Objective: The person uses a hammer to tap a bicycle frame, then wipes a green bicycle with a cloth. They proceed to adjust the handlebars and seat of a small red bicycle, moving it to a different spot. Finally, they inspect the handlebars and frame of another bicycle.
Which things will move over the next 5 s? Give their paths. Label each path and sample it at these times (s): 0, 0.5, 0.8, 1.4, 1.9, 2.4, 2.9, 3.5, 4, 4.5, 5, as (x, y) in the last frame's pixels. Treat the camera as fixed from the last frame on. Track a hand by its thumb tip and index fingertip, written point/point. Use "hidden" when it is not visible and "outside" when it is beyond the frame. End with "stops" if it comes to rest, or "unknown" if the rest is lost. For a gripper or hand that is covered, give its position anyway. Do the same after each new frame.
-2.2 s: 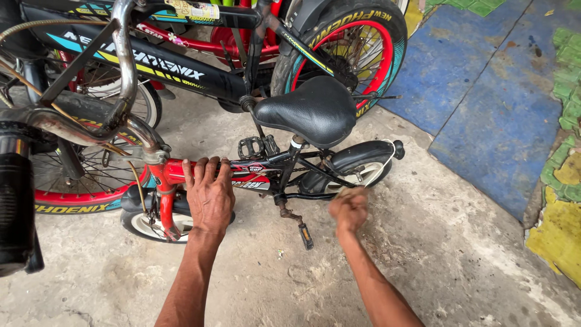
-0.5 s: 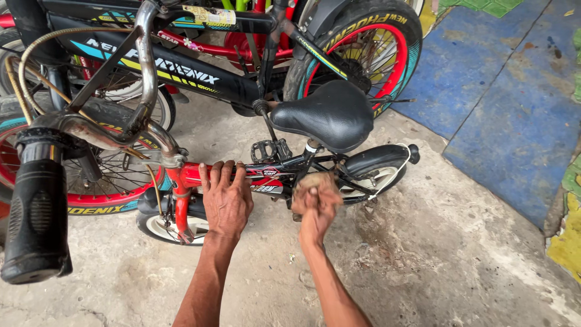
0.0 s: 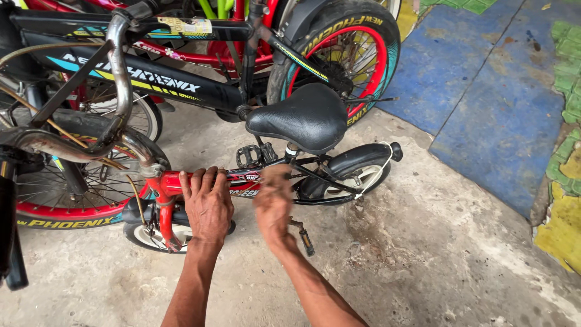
brown rag: (275, 176) (290, 173) (314, 172) (392, 182) (373, 205) (334, 215) (324, 218) (328, 214) (299, 195) (303, 194) (262, 239)
right hand: (261, 191)/(258, 189) (295, 181)/(289, 172) (309, 184)/(309, 174) (389, 173)/(384, 174) (369, 198)/(366, 197) (340, 204)/(337, 208) (327, 201)/(325, 200) (334, 200)/(333, 199) (295, 193)/(296, 187) (296, 183)/(300, 187) (252, 226)/(252, 227)

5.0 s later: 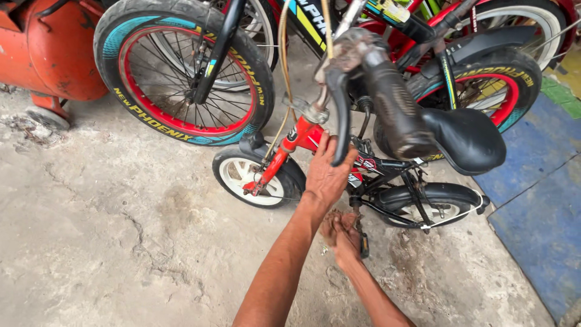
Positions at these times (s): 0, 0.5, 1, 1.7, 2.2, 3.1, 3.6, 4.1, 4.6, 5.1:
small red and black child's bicycle: (363, 170) (361, 167) (394, 171) (375, 167) (372, 163) (373, 167) (403, 170) (378, 153) (376, 152) (373, 155)
brown rag: (336, 223) (340, 203) (336, 203) (324, 205) (359, 186) (354, 127) (348, 138) (455, 98) (530, 113) (480, 109)
left hand: (345, 163)/(353, 153) (346, 157)/(352, 144) (349, 161)/(353, 152) (356, 144)/(359, 132) (352, 178)/(360, 142) (298, 142)/(288, 136) (336, 130)/(324, 108) (455, 120)/(449, 90) (444, 126)/(453, 99) (435, 128)/(443, 95)
right hand: (333, 207)/(330, 208) (335, 178)/(338, 191) (336, 180)/(336, 187) (326, 193)/(326, 192) (344, 189)/(351, 180) (344, 147)/(345, 131) (355, 152)/(347, 136) (453, 114)/(450, 109) (525, 109)/(502, 111) (456, 137)/(473, 104)

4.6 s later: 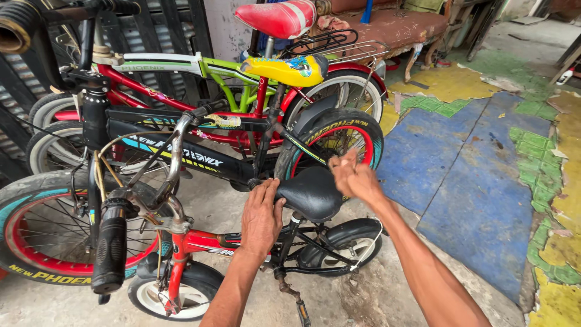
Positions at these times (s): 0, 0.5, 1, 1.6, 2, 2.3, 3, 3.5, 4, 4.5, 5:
small red and black child's bicycle: (234, 244) (236, 246) (236, 246) (235, 247) (238, 247) (238, 247) (235, 247) (237, 247) (228, 249) (245, 250) (246, 252)
brown rag: (347, 162) (294, 180) (292, 166) (347, 174) (301, 183) (271, 178) (335, 165) (302, 178) (269, 180) (198, 158) (169, 194)
left hand: (282, 200)/(276, 179) (279, 203)/(270, 178) (282, 200)/(271, 181) (282, 202)/(270, 183) (281, 202)/(270, 181) (279, 199)/(267, 178) (281, 201)/(271, 181) (281, 202)/(270, 182) (274, 205)/(264, 179) (176, 214)/(171, 218) (161, 206)/(162, 205)
right hand: (339, 162)/(332, 165) (287, 207)/(290, 178) (292, 167)/(295, 173) (337, 172)/(328, 184) (297, 201)/(298, 175) (274, 192)/(275, 178) (330, 163)/(324, 180) (300, 192)/(300, 169) (270, 184)/(279, 182) (200, 157)/(196, 159) (176, 220)/(164, 198)

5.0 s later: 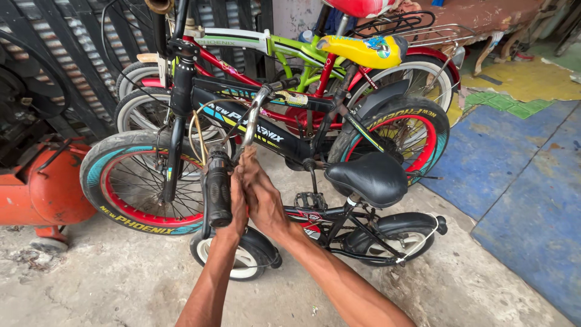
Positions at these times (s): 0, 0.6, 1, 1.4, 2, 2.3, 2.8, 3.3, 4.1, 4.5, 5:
small red and black child's bicycle: (310, 224) (318, 212) (306, 200) (308, 183) (309, 133) (314, 165) (317, 193) (327, 234) outside outside hidden
brown rag: (247, 160) (251, 149) (241, 175) (253, 206) (377, 144) (416, 183) (436, 219) (452, 296) outside hidden hidden
left hand: (238, 171)/(237, 170) (232, 189)/(230, 184) (235, 211)/(226, 190) (201, 197)/(213, 205) (241, 149)/(222, 119) (230, 181)/(232, 151) (227, 222)/(227, 205) (221, 274)/(219, 274) (490, 276)/(478, 285) outside unknown
right hand: (251, 185)/(243, 163) (260, 157)/(247, 146) (245, 195)/(239, 189) (261, 186)/(252, 196) (361, 134)/(372, 138) (385, 147)/(403, 162) (398, 181)/(408, 202) (414, 249)/(418, 264) outside unknown

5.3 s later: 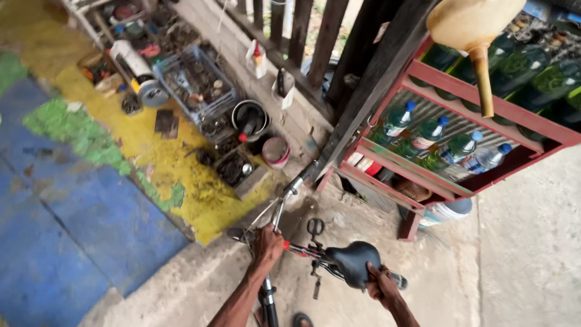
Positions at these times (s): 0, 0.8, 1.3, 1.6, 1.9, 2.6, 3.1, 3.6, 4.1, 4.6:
small red and black child's bicycle: (309, 253) (312, 210) (322, 207) (331, 208) (347, 212) (325, 206) (312, 202) (313, 204) (309, 211) (308, 214)
brown rag: (374, 289) (360, 245) (369, 241) (369, 238) (346, 229) (302, 236) (285, 238) (299, 242) (301, 261) (359, 254)
left hand: (278, 229)/(277, 230) (294, 182)/(289, 181) (308, 183)/(304, 167) (316, 193)/(316, 169) (328, 205)/(333, 187) (302, 197)/(303, 184) (297, 198)/(293, 183) (302, 211)/(289, 200) (275, 237)/(270, 214) (278, 221)/(278, 212)
right hand: (367, 259)/(380, 277) (356, 221)/(362, 234) (366, 219)/(366, 229) (370, 218)/(370, 223) (343, 215)/(342, 217) (291, 217)/(292, 216) (282, 223)/(285, 219) (286, 242)/(294, 225) (302, 257)/(301, 248) (354, 233)/(359, 245)

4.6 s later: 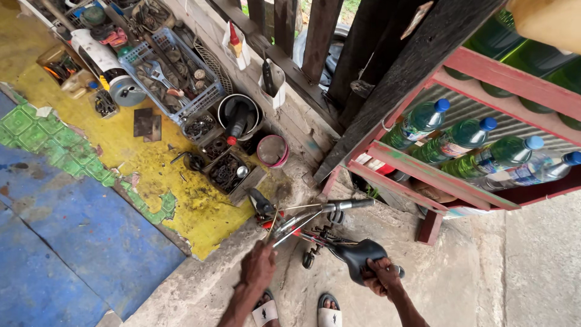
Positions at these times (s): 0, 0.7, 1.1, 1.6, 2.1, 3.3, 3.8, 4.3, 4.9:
small red and black child's bicycle: (310, 236) (319, 225) (322, 228) (328, 224) (332, 222) (317, 228) (331, 230) (313, 227) (313, 227)
brown rag: (373, 282) (381, 258) (378, 263) (385, 264) (385, 274) outside outside outside (358, 319)
left hand: (273, 252)/(274, 239) (269, 236)/(268, 222) (284, 234)/(280, 221) (291, 221)/(288, 202) (297, 216)/(294, 196) (292, 232)/(287, 211) (307, 237)/(301, 217) (316, 242)/(301, 214) (294, 254)/(266, 225)
right hand: (367, 256)/(373, 270) (374, 236)/(377, 251) (374, 239)/(378, 251) (381, 242)/(385, 247) (382, 253)/(385, 253) (380, 320)/outside (382, 319)/outside outside (355, 288)/(354, 298)

